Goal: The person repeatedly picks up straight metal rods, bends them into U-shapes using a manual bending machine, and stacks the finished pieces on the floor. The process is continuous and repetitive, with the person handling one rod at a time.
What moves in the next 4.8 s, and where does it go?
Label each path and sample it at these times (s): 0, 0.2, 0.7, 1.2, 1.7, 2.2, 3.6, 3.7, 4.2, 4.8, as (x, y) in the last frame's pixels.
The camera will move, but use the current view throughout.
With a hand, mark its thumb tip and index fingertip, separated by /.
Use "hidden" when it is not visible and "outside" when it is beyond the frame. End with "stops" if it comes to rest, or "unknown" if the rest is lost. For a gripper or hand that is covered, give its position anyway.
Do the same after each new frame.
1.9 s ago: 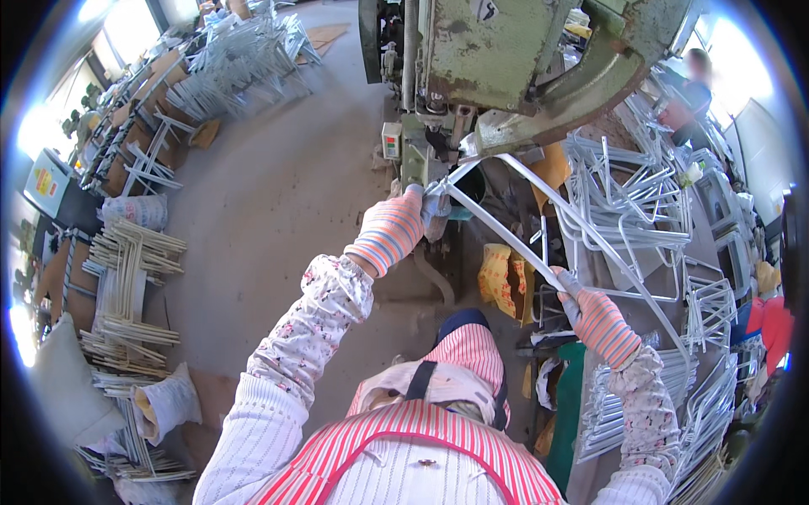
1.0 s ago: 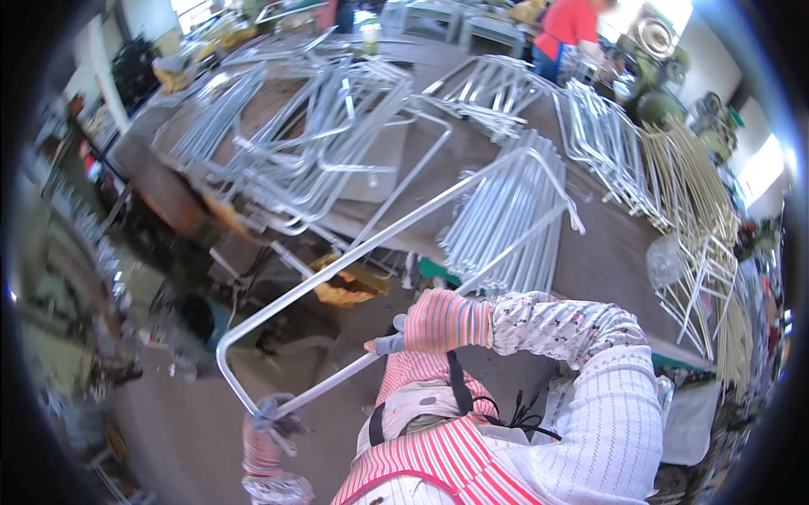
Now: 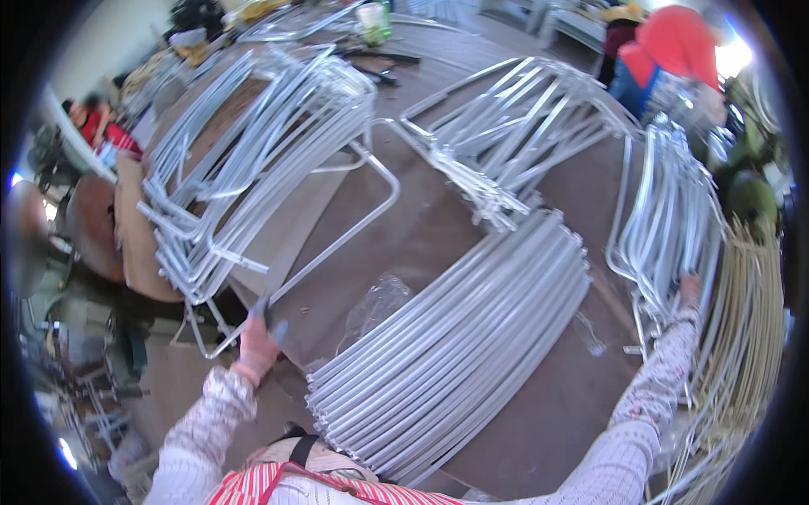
silver U-shaped tube frame with crossbar: (660, 234) (649, 221) (649, 221) (649, 221) (649, 221) hidden hidden hidden hidden hidden
silver U-shaped metal tube: (339, 242) (332, 248) (247, 227) (138, 410) (142, 496) (123, 486) (129, 498) (127, 497) outside (135, 502)
straight silver metal rod: hidden hidden (531, 371) (531, 380) (155, 411) (111, 399) (144, 486) (144, 488) outside (161, 503)
left hand: (288, 327)/(269, 300) (283, 306)/(272, 289) (234, 338)/(228, 329) (161, 466)/(151, 459) outside (145, 504)/outside outside outside outside unknown
right hand: (684, 267)/(681, 267) (653, 270)/(661, 260) (524, 368)/(527, 366) (546, 349)/(545, 350) (139, 399)/(141, 393) (96, 388)/(101, 394) (142, 482)/(134, 472) (141, 483)/(134, 473) (142, 478)/(132, 473) (139, 482)/(131, 464)

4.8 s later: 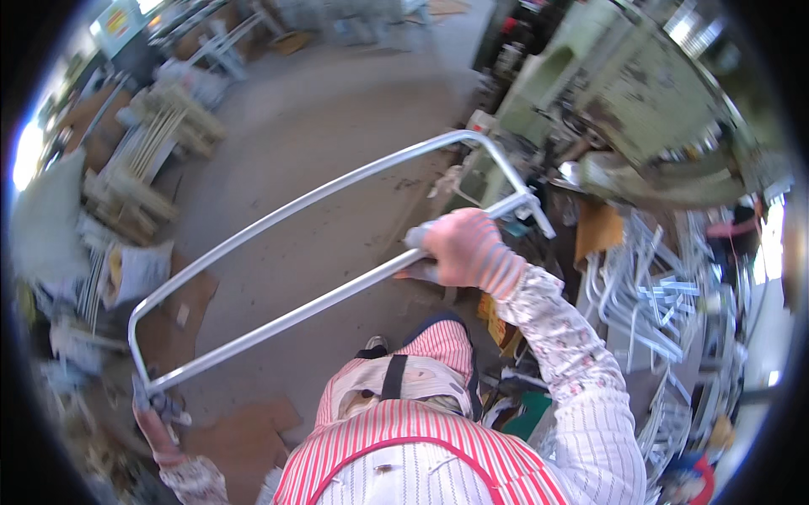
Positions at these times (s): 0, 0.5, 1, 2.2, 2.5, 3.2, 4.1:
silver U-shaped metal tube: (284, 212) (309, 201) (316, 195) (633, 297) (629, 298) (624, 324) (617, 320)
straight silver metal rod: (341, 294) (346, 290) (339, 309) (585, 309) (582, 313) (578, 331) (566, 334)
left hand: (134, 378)/(150, 371) (129, 371)/(149, 364) (114, 323)/(127, 315) (510, 178)/(508, 172) (508, 180)/(511, 171) (552, 289)/(556, 279) (556, 314)/(547, 288)
right hand: (403, 273)/(430, 249) (400, 273)/(420, 256) (380, 333)/(411, 306) (593, 358)/(599, 324) (592, 361)/(599, 326) (580, 365)/(588, 332) (565, 371)/(576, 335)

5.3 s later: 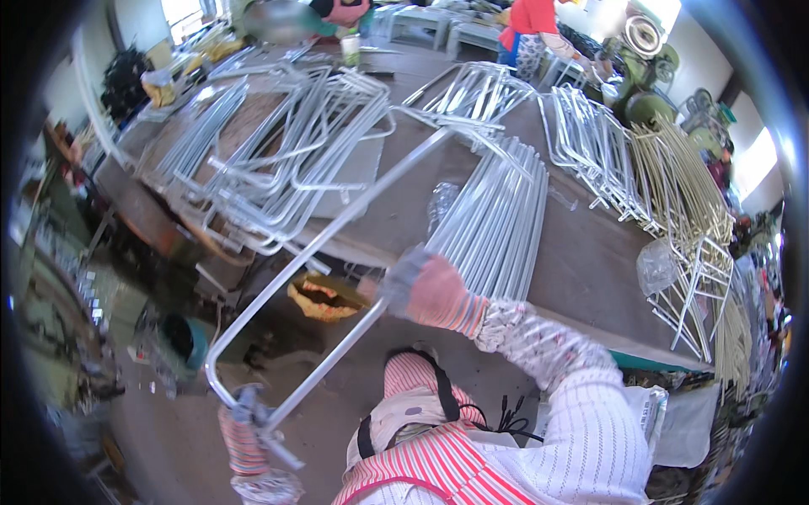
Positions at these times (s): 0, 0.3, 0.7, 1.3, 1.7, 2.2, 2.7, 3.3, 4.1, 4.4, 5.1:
silver U-shaped metal tube: (331, 230) (438, 145) (557, 128) (579, 144) (579, 144) (579, 144) (579, 144) hidden hidden hidden hidden
straight silver metal rod: (379, 307) (483, 192) (593, 149) hidden hidden hidden hidden hidden hidden hidden hidden
silver U-shaped metal tube: hidden hidden hidden (331, 147) (334, 83) (235, 104) (249, 455) outside outside outside outside
straight silver metal rod: hidden hidden hidden (542, 249) (551, 245) (567, 236) (319, 332) (186, 368) (227, 418) (242, 501) outside
left hand: (247, 389)/(255, 390) (416, 248)/(416, 246) (483, 242)/(469, 228) (320, 171)/(310, 170) (334, 115)/(323, 117) (233, 63)/(251, 57) outside outside outside outside outside
right hand: (390, 302)/(363, 287) (457, 213)/(452, 211) (585, 149)/(578, 152) (539, 245)/(550, 240) (546, 232)/(548, 239) (585, 183)/(579, 188) (327, 252)/(289, 266) (152, 351)/(154, 355) (201, 425)/(210, 432) outside (203, 487)/(190, 468)

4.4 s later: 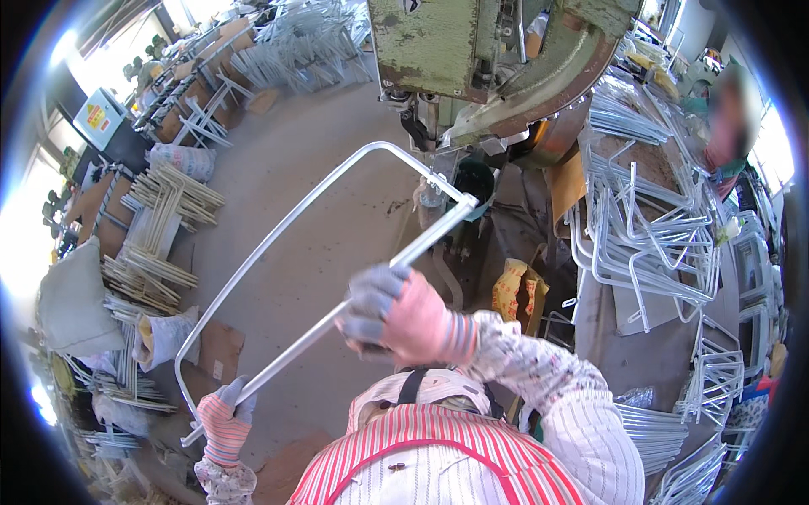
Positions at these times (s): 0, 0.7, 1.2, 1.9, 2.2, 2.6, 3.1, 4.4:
silver U-shaped metal tube: (263, 246) (258, 221) (247, 217) (262, 207) (253, 207) (347, 264) (581, 260) (618, 265)
straight silver metal rod: (341, 309) (287, 275) (265, 272) (297, 262) (289, 265) (337, 359) (518, 312) (559, 294)
left hand: (248, 393)/(244, 379) (206, 339)/(192, 325) (165, 330)/(177, 333) (148, 341)/(155, 355) (144, 350)/(153, 358) (180, 321)/(188, 317) (406, 160)/(414, 165) (410, 167)/(399, 148)
right hand: (358, 345)/(342, 324) (331, 253)/(350, 234) (343, 238)/(362, 220) (330, 245)/(349, 229) (331, 244)/(351, 226) (352, 386)/(344, 349) (540, 360)/(537, 322) (571, 323)/(564, 284)

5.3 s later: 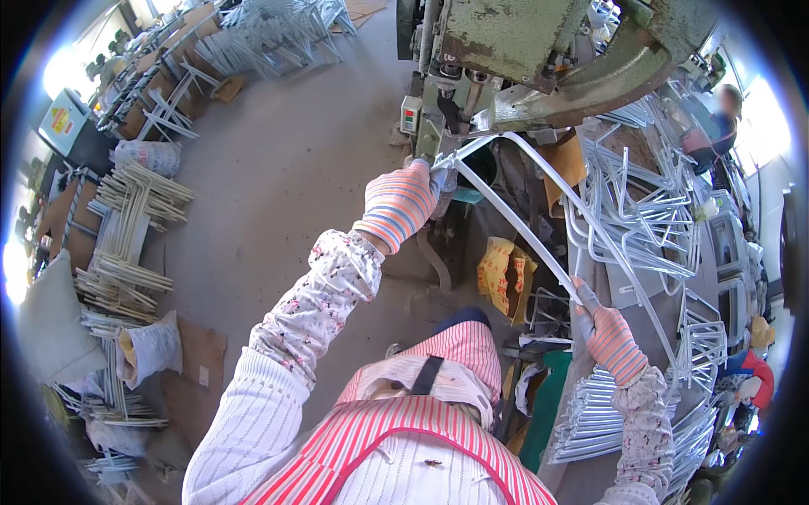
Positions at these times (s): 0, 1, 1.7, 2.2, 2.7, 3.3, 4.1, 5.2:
silver U-shaped metal tube: (607, 240) (606, 299) (699, 412) (690, 436) (680, 457) (674, 453) stops
straight silver metal rod: (562, 278) (551, 371) (685, 451) (674, 471) (672, 488) hidden hidden hidden
silver U-shaped metal tube: hidden hidden hidden hidden hidden (645, 246) (717, 218) (317, 294)
straight silver metal rod: hidden hidden hidden hidden hidden (595, 458) (627, 466) (522, 280)
left hand: (436, 178)/(418, 181) (436, 230)/(426, 240) (635, 440)/(639, 430) (597, 381)/(593, 374) (615, 379)/(615, 369) (627, 257)/(627, 248) (710, 229)/(707, 225) (271, 364)/(274, 373)
right hand: (580, 312)/(575, 277) (561, 386)/(561, 365) (682, 450)/(680, 445) (671, 472)/(669, 469) (665, 493)/(662, 492) (606, 448)/(606, 457) (655, 452)/(647, 454) (573, 237)/(545, 226)

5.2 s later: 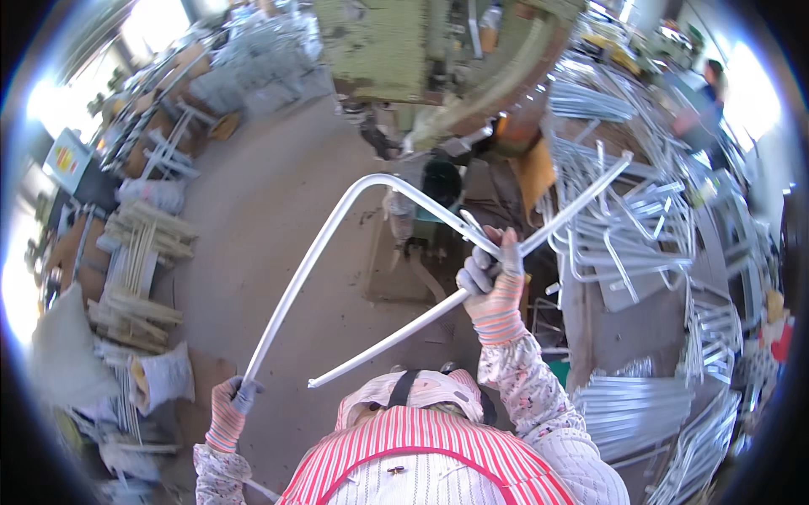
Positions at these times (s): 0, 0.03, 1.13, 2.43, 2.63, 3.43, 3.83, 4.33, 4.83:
silver U-shaped metal tube: (278, 316) (266, 321) (249, 292) (217, 314) (220, 293) (228, 263) (213, 262) (448, 290) (568, 228)
straight silver metal rod: (474, 288) (463, 279) (358, 305) (267, 361) (267, 344) (282, 318) (273, 313) (413, 372) (503, 267)
left hand: (254, 382)/(259, 391) (248, 382)/(254, 393) (283, 423)/(277, 406) (184, 453)/(207, 445) (187, 438)/(195, 430) (155, 438)/(163, 437) (152, 436)/(162, 437) (285, 301)/(293, 289) (382, 165)/(379, 163)
right hand: (523, 237)/(493, 231) (502, 226)/(474, 223) (355, 350)/(348, 342) (327, 284)/(327, 262) (327, 279)/(330, 257) (317, 284)/(323, 269) (317, 276)/(322, 264) (436, 399)/(413, 368) (525, 302)/(508, 266)

